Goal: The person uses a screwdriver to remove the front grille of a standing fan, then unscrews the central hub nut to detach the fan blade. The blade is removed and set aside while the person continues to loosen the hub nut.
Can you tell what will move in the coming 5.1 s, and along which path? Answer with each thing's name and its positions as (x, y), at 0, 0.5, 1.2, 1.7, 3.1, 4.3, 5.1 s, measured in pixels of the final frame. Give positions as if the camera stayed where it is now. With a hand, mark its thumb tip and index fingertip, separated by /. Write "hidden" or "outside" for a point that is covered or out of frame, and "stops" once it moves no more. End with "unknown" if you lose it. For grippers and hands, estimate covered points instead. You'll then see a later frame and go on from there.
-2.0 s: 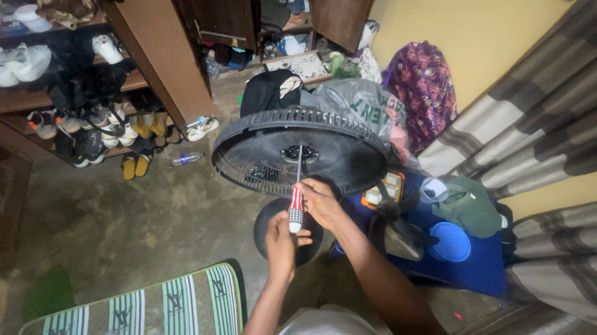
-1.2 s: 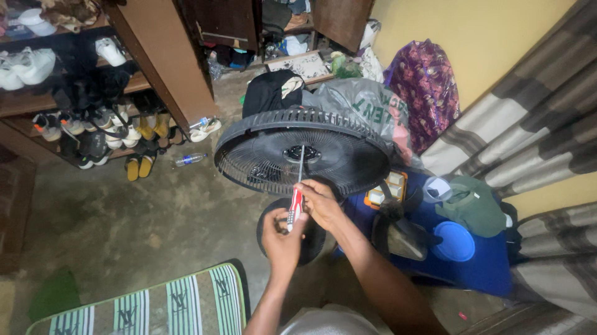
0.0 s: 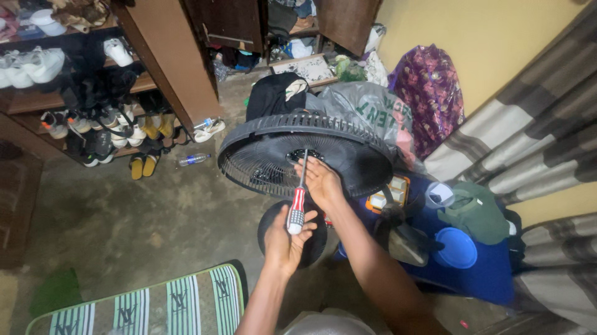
screwdriver with red and white flag-pattern handle: (299, 194) (298, 196) (294, 199) (294, 199) (297, 200) (297, 201) (294, 210)
left hand: (288, 211)/(297, 209) (288, 209)/(295, 207) (285, 212)/(290, 211) (284, 212)/(293, 211) (287, 212)/(294, 209) (295, 211)/(297, 212) (285, 223)/(294, 223)

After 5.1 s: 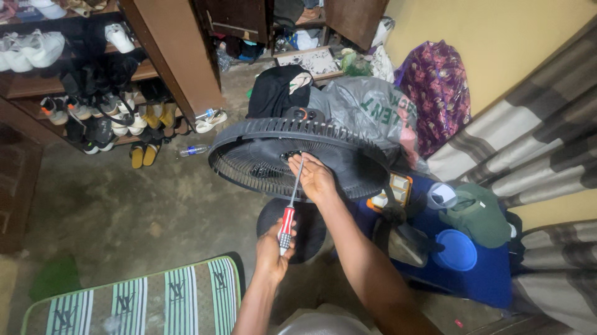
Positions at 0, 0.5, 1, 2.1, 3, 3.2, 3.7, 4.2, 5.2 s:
screwdriver with red and white flag-pattern handle: (290, 208) (281, 240) (303, 211) (313, 210) (314, 210) (315, 210) (312, 211) (319, 205) (324, 204)
left hand: (279, 222)/(289, 222) (279, 256)/(281, 251) (302, 227)/(298, 220) (314, 227)/(309, 217) (316, 225)/(308, 215) (316, 227)/(308, 216) (313, 227)/(304, 215) (322, 219)/(321, 215) (318, 216)/(328, 219)
right hand: (306, 160)/(304, 154) (329, 196)/(327, 194) (344, 201)/(343, 205) (357, 200)/(354, 204) (359, 202)/(360, 204) (358, 202)/(360, 204) (357, 203)/(360, 202) (359, 202)/(362, 204) (328, 191)/(321, 200)

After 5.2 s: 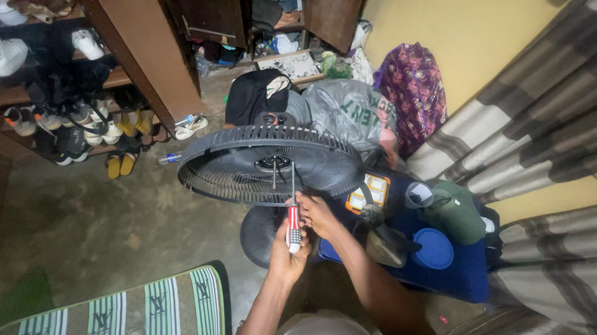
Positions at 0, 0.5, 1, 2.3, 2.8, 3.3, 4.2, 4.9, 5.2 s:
left hand: (288, 222)/(297, 224) (309, 231)/(298, 233) (301, 227)/(305, 227) (309, 231)/(309, 221) (298, 230)/(303, 225) (289, 230)/(300, 221) (293, 231)/(296, 224) (287, 226)/(292, 225) (277, 226)/(287, 223)
right hand: (298, 196)/(291, 205) (296, 194)/(297, 206) (298, 192)/(297, 202) (297, 188)/(296, 195) (296, 188)/(294, 198) (296, 187)/(292, 196) (292, 185)/(292, 195) (302, 171)/(287, 169) (303, 170)/(289, 167)

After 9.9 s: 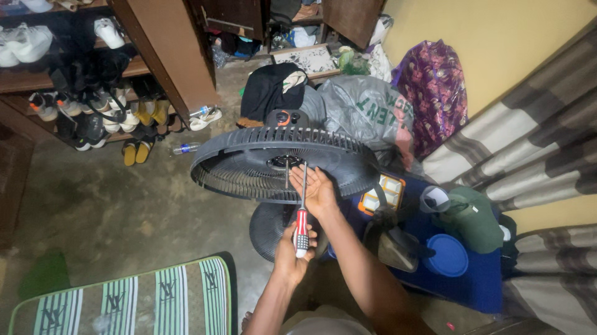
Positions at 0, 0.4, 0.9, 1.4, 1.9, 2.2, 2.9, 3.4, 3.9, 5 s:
screwdriver with red and white flag-pattern handle: (302, 212) (304, 213) (305, 212) (301, 211) (299, 210) (299, 210) (294, 232) (258, 244) (258, 219) (256, 222)
black standing fan: (286, 163) (286, 163) (286, 163) (286, 163) (286, 163) (286, 163) (288, 170) (287, 170) (280, 176) (275, 178)
left hand: (295, 223)/(307, 226) (298, 223)/(303, 224) (302, 222)/(306, 224) (297, 218)/(300, 221) (290, 218)/(302, 215) (289, 220)/(299, 218) (282, 240)/(292, 240) (258, 257)/(262, 247) (263, 237)/(256, 222) (261, 239)/(253, 224)
right hand: (317, 168)/(301, 166) (316, 169)/(300, 167) (319, 169)/(302, 167) (319, 168)/(303, 166) (319, 167)/(304, 165) (316, 166)/(303, 164) (312, 175)/(307, 172) (307, 190)/(298, 190) (287, 183)/(282, 192) (283, 184)/(277, 194)

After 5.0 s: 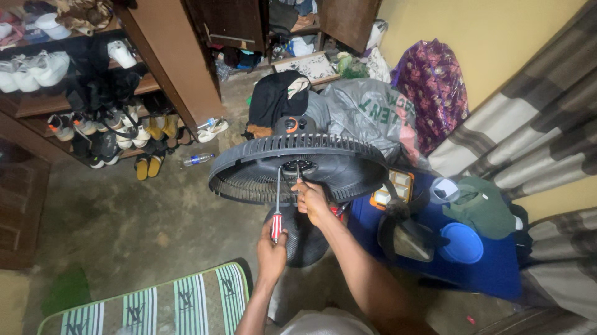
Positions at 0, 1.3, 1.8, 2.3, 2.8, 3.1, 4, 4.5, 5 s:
left hand: (284, 231)/(274, 219) (287, 221)/(286, 225) (287, 222)/(287, 222) (279, 219)/(283, 217) (277, 223)/(283, 220) (286, 219)/(284, 224) (272, 224)/(284, 226) stops

